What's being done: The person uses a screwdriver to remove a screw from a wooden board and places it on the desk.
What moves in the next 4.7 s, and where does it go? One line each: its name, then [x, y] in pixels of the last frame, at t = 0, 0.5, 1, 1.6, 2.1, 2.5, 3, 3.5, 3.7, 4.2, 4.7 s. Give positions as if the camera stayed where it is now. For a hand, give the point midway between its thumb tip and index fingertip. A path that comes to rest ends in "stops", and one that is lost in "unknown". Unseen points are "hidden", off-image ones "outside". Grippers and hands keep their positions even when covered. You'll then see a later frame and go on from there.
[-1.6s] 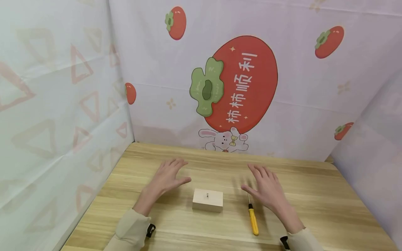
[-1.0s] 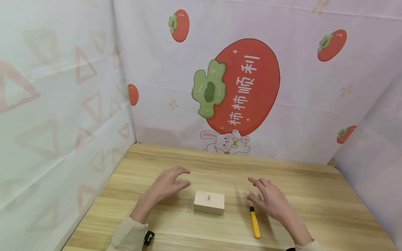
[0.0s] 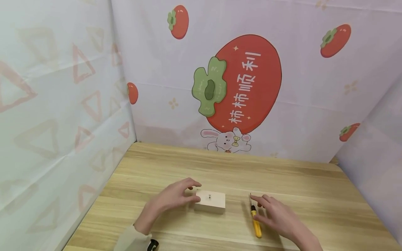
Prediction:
yellow-handled screwdriver: [254, 216] [254, 216] [254, 216] [255, 217] [253, 220] [252, 221] [251, 218] [246, 204] [243, 199] [237, 194] [225, 187]
right hand: [252, 208] [253, 216] [253, 221] [253, 233] [250, 235] [250, 236] [249, 221] [243, 207] [240, 201] [234, 193] [223, 185]

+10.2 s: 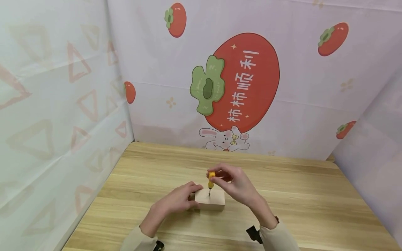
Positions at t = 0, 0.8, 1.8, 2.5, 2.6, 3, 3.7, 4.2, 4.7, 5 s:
right hand: [209, 178] [207, 175] [209, 176] [205, 175] [207, 172] [207, 178] [206, 170] [207, 177] [207, 174] [207, 173]

